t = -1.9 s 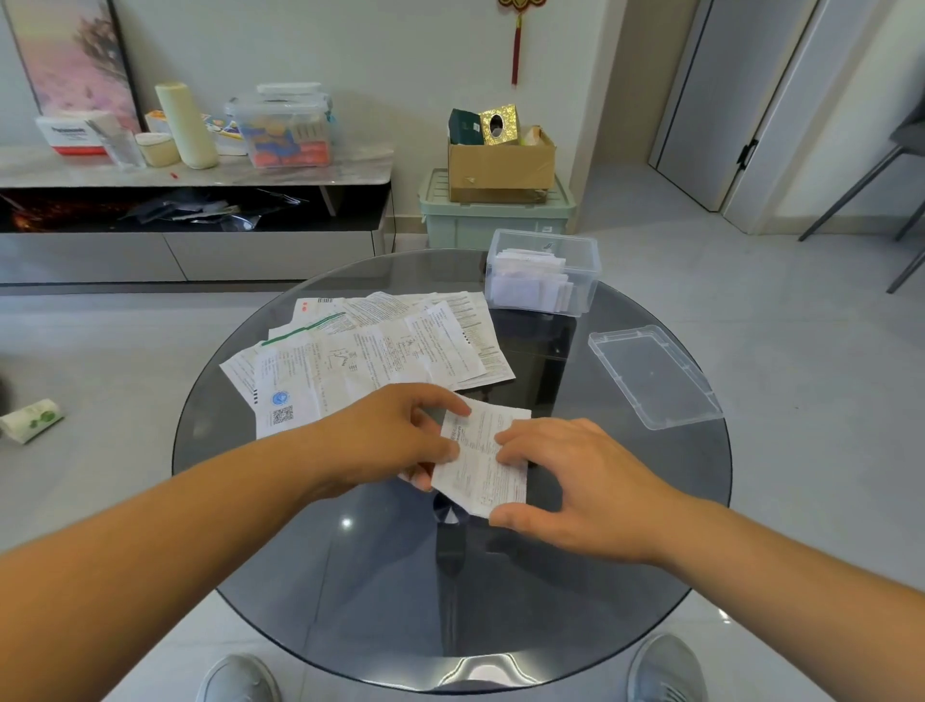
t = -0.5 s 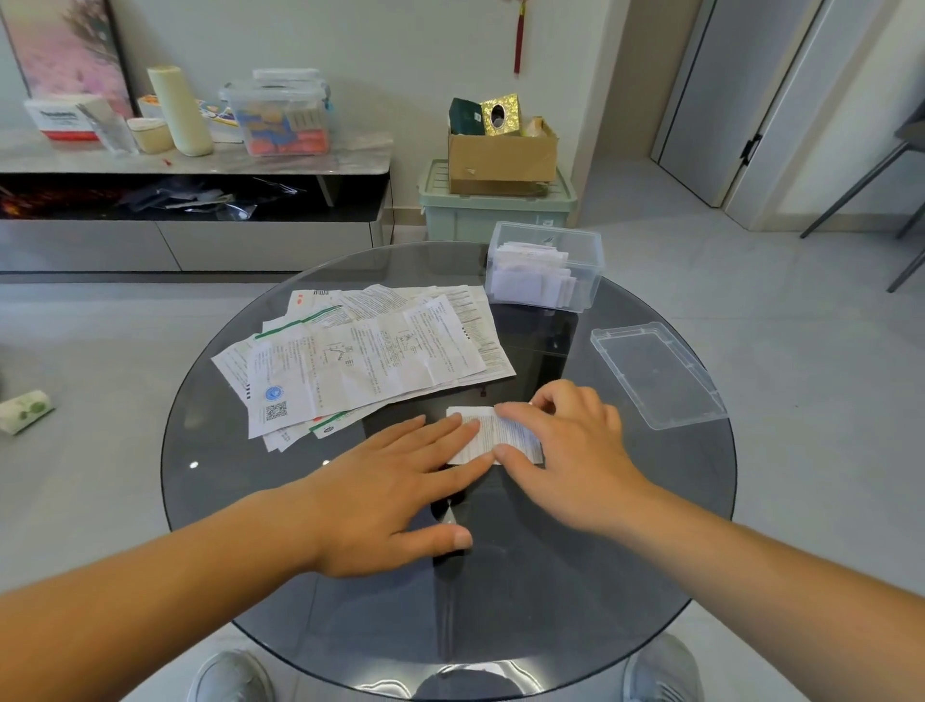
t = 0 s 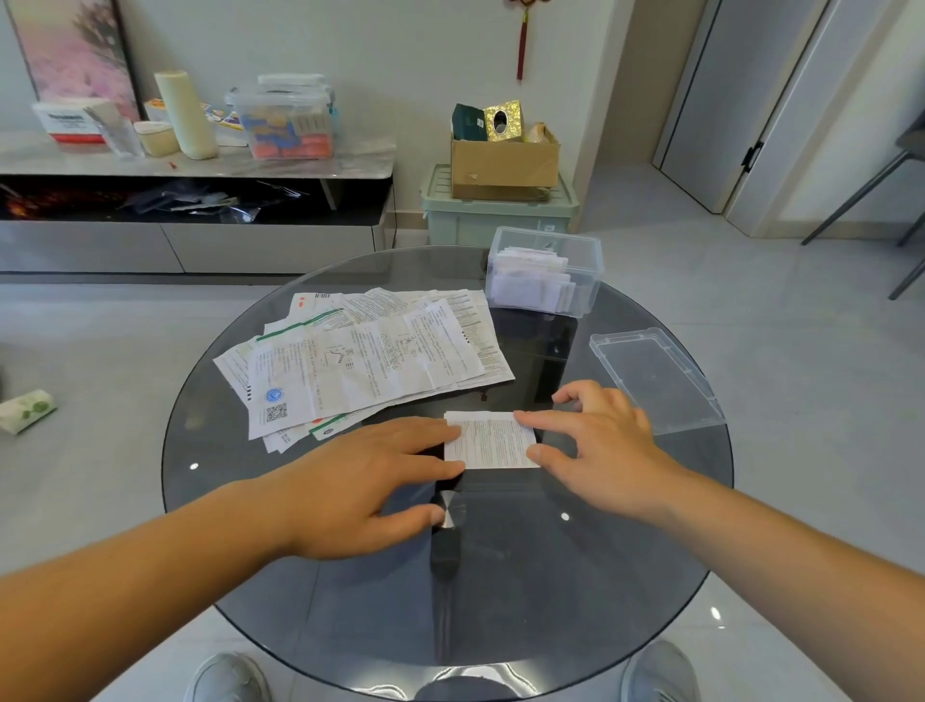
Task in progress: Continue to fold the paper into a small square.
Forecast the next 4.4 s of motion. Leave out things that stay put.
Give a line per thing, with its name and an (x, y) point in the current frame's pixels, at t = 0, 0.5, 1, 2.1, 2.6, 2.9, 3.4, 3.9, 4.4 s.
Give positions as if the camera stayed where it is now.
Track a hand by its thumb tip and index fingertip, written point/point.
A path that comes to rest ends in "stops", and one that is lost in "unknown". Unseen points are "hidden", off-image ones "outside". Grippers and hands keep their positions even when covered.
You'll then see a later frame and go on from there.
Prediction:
small white printed leaflet: (490, 440) (496, 436) (479, 443) (492, 437) (503, 424) stops
left hand: (443, 509)/(471, 463) (478, 478)/(486, 459) (445, 419)/(466, 404) (470, 431)/(483, 435) (481, 424)/(475, 410) (487, 483)/(495, 438) (493, 494)/(509, 433) (463, 485)/(483, 443) (468, 487)/(485, 440)
right hand: (528, 437)/(512, 404) (514, 431)/(501, 399) (487, 478)/(487, 440) (479, 493)/(484, 441) (500, 422)/(509, 409) (499, 423)/(508, 400) (509, 422)/(504, 391) (527, 421)/(512, 388) (538, 414)/(516, 384)

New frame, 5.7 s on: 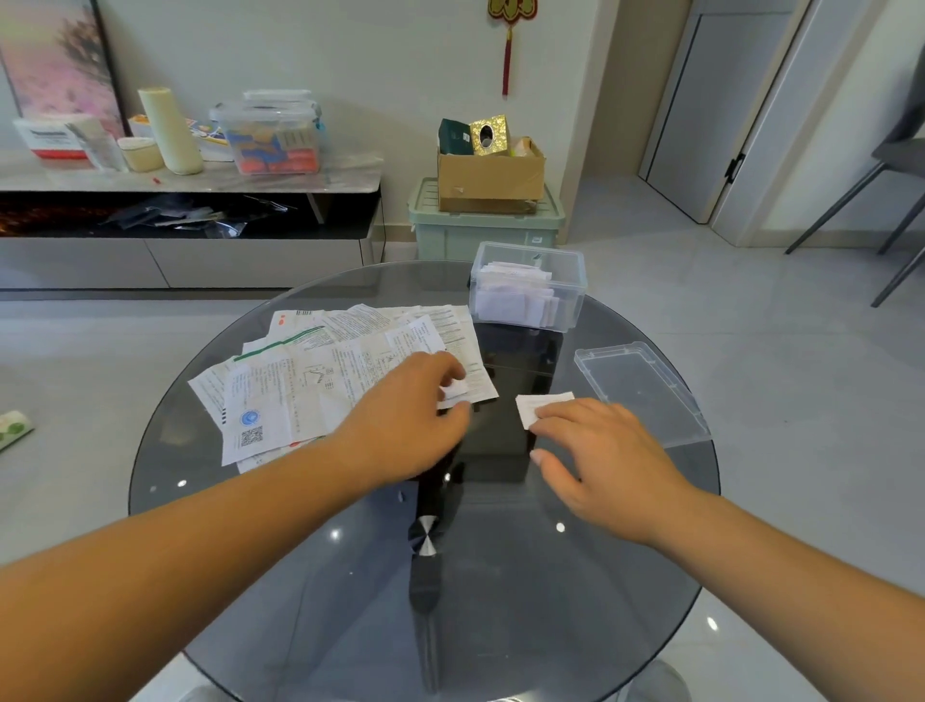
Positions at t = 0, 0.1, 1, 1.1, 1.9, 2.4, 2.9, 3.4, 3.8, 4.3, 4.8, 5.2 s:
long leaflet with blue logo and QR code: (335, 385) (336, 379) (384, 530) (405, 542) (404, 563) (401, 482) (403, 475) (410, 471) (421, 523) (418, 537) (423, 515) (425, 508)
left hand: (468, 398)/(467, 367) (411, 406)/(406, 371) outside/(404, 515) outside/(414, 534) (387, 653)/(402, 561) (395, 459)/(364, 414) (397, 504)/(394, 458) (401, 503)/(405, 461) (414, 559)/(413, 522) (409, 505)/(401, 479) (392, 484)/(406, 485) (428, 518)/(409, 519)
right hand: (538, 451)/(530, 438) (532, 450)/(529, 438) (438, 543)/(425, 515) (443, 543)/(433, 524) (461, 514)/(427, 537) (454, 466)/(459, 407) (431, 544)/(425, 491) (451, 552)/(428, 490) (469, 550)/(472, 534) (458, 568)/(453, 532) (425, 615)/(433, 501) (456, 506)/(485, 532)

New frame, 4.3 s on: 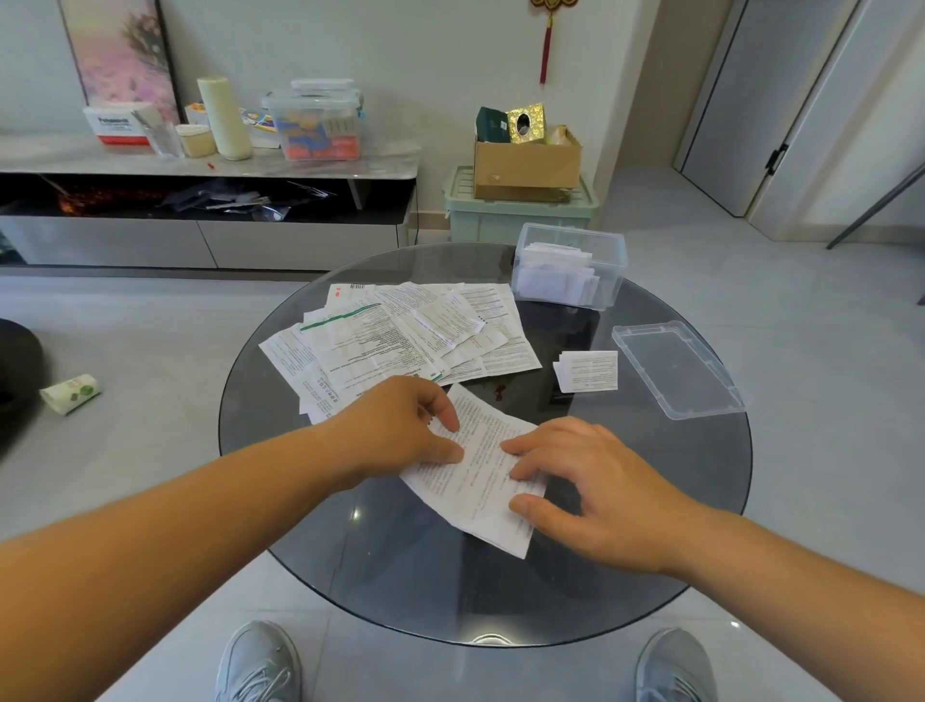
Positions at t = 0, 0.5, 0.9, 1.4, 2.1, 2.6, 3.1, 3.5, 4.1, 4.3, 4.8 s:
long leaflet with blue logo and QR code: (480, 469) (486, 450) (491, 441) (500, 428) (509, 440) (516, 442) (512, 443) (506, 446) (492, 449) (502, 444) (503, 426)
left hand: (463, 451)/(456, 428) (450, 431)/(460, 435) (488, 455)/(467, 459) (489, 436)/(437, 440) (487, 450)/(502, 431) (495, 451)/(513, 430) (468, 444)/(509, 422) (504, 464)/(499, 402) (472, 433)/(487, 441) (481, 400)/(489, 444) (474, 346)/(488, 406)
right hand: (513, 499)/(503, 477) (487, 532)/(486, 447) (509, 449)/(533, 476) (509, 435)/(524, 388) (500, 446)/(509, 411) (517, 448)/(519, 408) (557, 450)/(541, 410) (549, 452)/(530, 430) (501, 489)/(496, 445) (500, 505)/(500, 431) (514, 441)/(530, 469)

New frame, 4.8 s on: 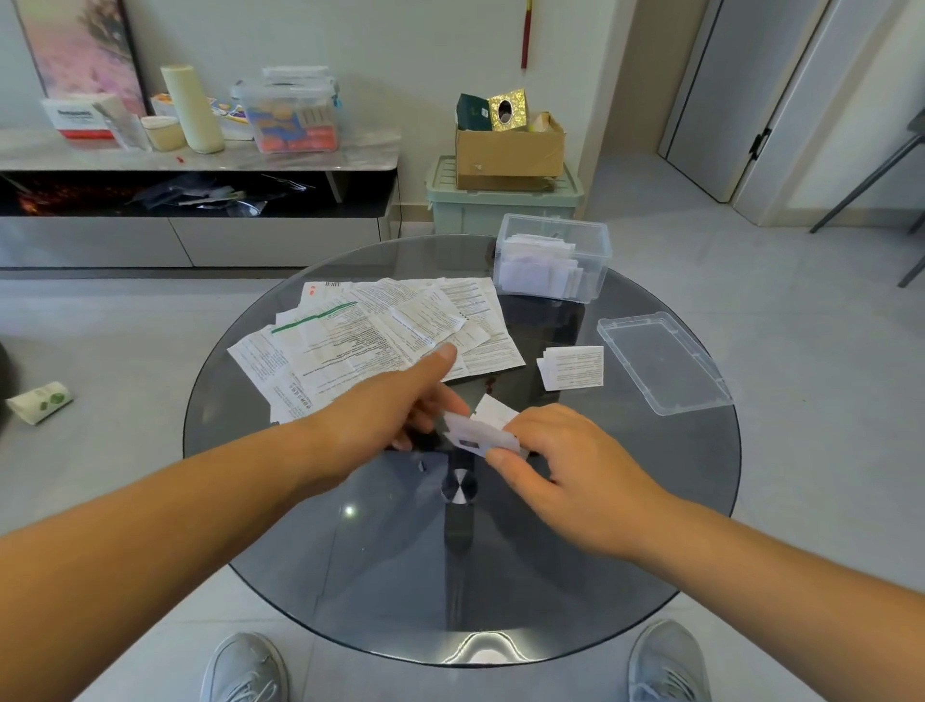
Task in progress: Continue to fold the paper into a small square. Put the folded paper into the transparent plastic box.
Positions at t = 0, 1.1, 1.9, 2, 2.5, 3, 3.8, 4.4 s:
long leaflet with blue logo and QR code: (483, 430) (496, 439) (489, 436) (492, 438) (510, 439) (572, 360) (568, 343) (569, 198)
left hand: (450, 347)/(467, 409) (491, 440)/(497, 391) (495, 455)/(491, 407) (499, 459)/(487, 407) (516, 452)/(492, 409) (569, 382)/(552, 353) (568, 357)/(547, 329) (558, 283)/(551, 233)
right hand: (494, 446)/(513, 473) (507, 429)/(501, 390) (509, 458)/(498, 454) (510, 448)/(498, 441) (513, 427)/(519, 410) (572, 349)/(568, 340) (564, 331)/(581, 340) (578, 189)/(569, 200)

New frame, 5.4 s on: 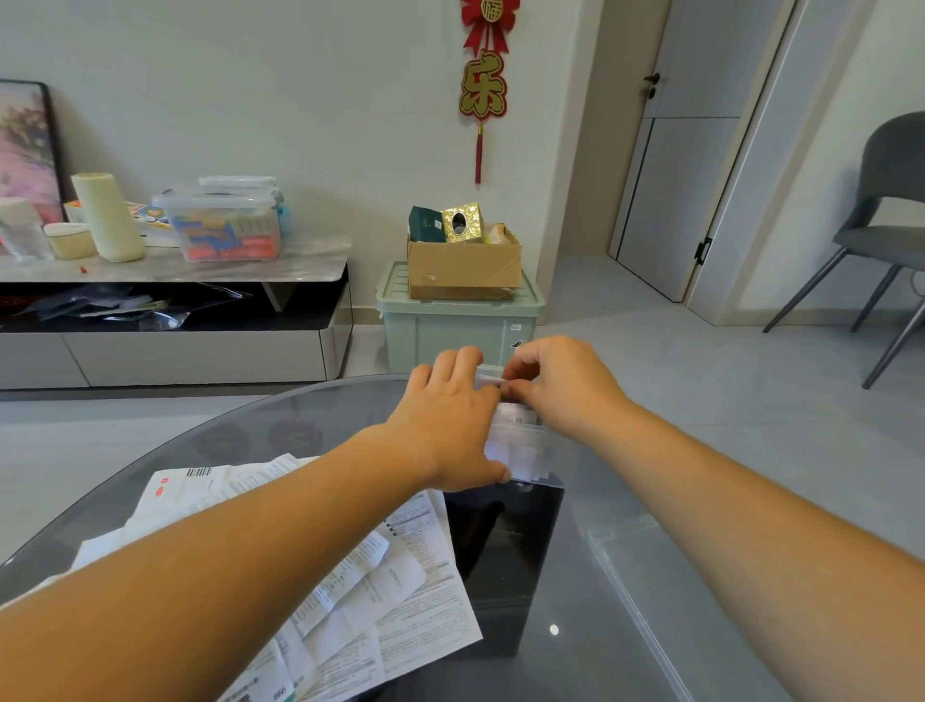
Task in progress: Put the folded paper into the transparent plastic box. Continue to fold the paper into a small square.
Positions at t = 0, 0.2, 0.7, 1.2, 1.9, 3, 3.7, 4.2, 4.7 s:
white leaflet with green stripes: (267, 670) (267, 670) (267, 670) (267, 670) (131, 606) outside outside outside outside
left hand: (516, 464)/(506, 385) (513, 461)/(499, 374) (509, 478)/(491, 389) (499, 468)/(485, 365) (263, 682)/(256, 587) outside outside outside outside/(319, 673)
right hand: (501, 384)/(502, 386) (515, 376)/(498, 378) (492, 406)/(492, 413) (496, 421)/(493, 392) (387, 678)/(381, 656) outside outside/(414, 685) outside outside

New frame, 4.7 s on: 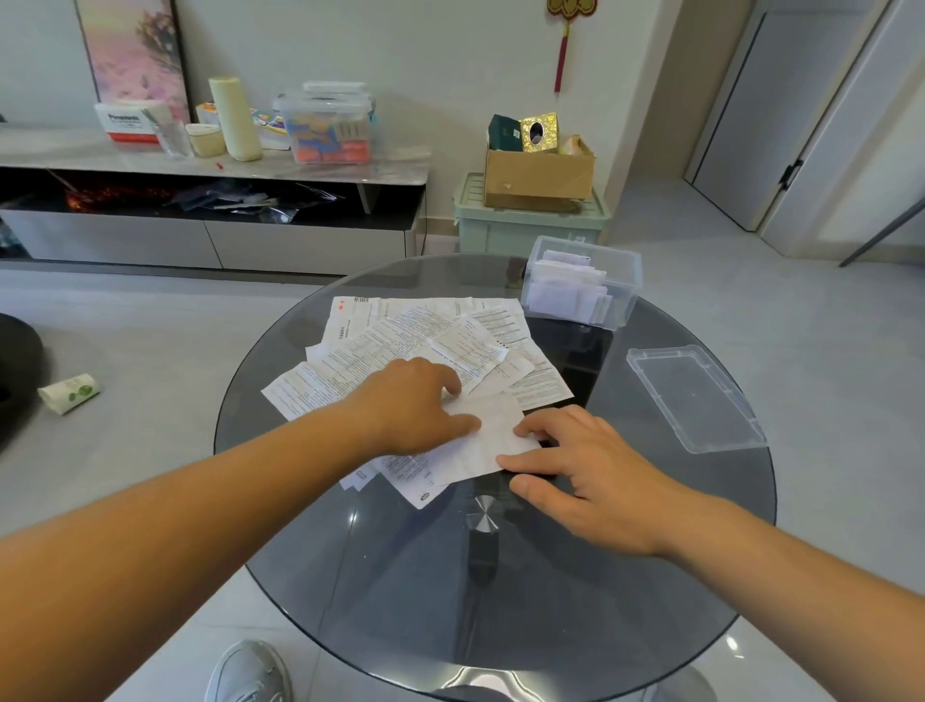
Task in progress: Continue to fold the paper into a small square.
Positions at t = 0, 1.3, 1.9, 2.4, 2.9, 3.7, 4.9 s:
white leaflet with green stripes: (478, 436) (514, 431) (503, 451) (506, 457) (507, 463) (525, 445) (530, 435)
left hand: (480, 419)/(462, 387) (505, 443)/(493, 440) (508, 464)/(482, 421) (502, 472)/(500, 419) (508, 461)/(491, 430) (509, 470)/(489, 476) (530, 432)/(492, 446)
right hand: (520, 478)/(491, 461) (546, 438)/(543, 438) (519, 447)/(532, 408) (525, 457)/(516, 401) (531, 462)/(514, 461) (538, 445)/(540, 454) (547, 488)/(526, 462)

